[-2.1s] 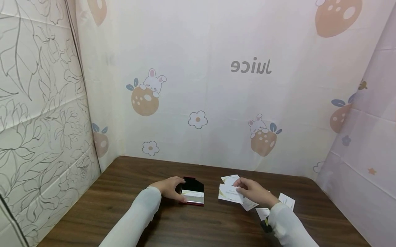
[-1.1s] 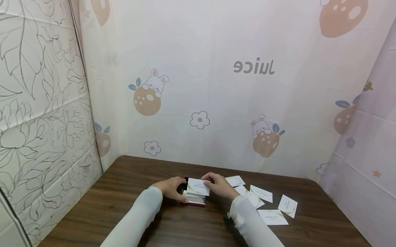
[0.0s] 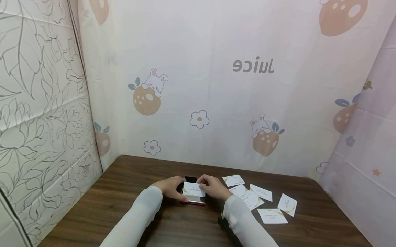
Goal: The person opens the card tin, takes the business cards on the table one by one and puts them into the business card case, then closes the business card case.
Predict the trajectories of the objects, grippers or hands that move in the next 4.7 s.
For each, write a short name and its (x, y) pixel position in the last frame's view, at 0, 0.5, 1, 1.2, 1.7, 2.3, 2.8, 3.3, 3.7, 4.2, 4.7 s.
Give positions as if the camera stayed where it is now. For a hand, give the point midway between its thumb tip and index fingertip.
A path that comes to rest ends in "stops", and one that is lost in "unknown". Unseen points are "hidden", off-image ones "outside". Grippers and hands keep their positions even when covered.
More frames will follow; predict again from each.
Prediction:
right hand: (204, 186) (203, 192) (204, 195) (203, 195) (205, 195) (226, 190) (255, 191) (269, 194) (271, 193) (273, 193) (274, 197)

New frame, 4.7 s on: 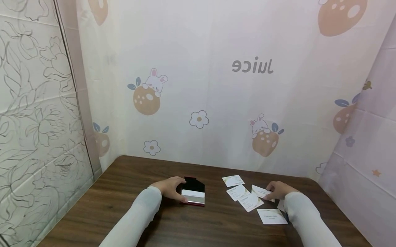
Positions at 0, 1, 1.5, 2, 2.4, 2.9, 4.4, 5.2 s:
white business card: (262, 193) (263, 191) (262, 190) (256, 188) (242, 188) (218, 186) (193, 190) (192, 194)
right hand: (273, 196) (273, 193) (276, 188) (268, 185) (253, 184) (228, 182) (203, 187) (203, 195)

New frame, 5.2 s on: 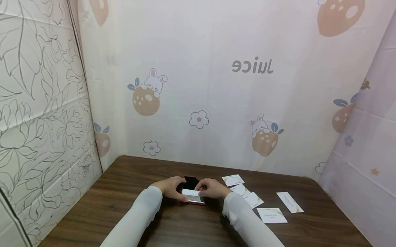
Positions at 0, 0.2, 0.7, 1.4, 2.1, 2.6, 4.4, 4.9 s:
right hand: (203, 194) (203, 195) (204, 196) (216, 195) (245, 197) (268, 198) unknown

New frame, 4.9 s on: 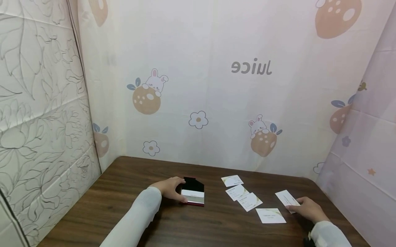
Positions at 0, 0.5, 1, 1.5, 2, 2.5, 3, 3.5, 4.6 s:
white business card: hidden (289, 200) (288, 199) (284, 195) (272, 190) (252, 186) (228, 184) (207, 184) (192, 189)

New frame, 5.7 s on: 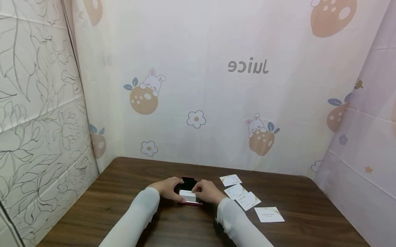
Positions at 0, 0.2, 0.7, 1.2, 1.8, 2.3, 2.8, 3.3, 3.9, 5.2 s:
white business card: (269, 215) (269, 215) (269, 215) (269, 215) (269, 215) (269, 215) (269, 215) (262, 213) (263, 212) (264, 208)
right hand: (200, 195) (200, 195) (198, 192) (207, 191) (240, 194) (262, 200) (273, 208) (277, 214) (280, 215) (277, 210)

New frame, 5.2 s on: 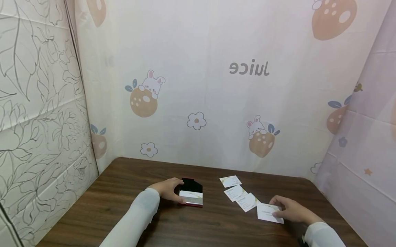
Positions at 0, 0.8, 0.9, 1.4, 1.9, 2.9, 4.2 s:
white business card: (270, 213) (266, 212) (264, 211) (247, 200) (220, 192) (192, 189) (190, 194)
right hand: (279, 212) (276, 209) (274, 208) (257, 197) (230, 189) (202, 186) (201, 195)

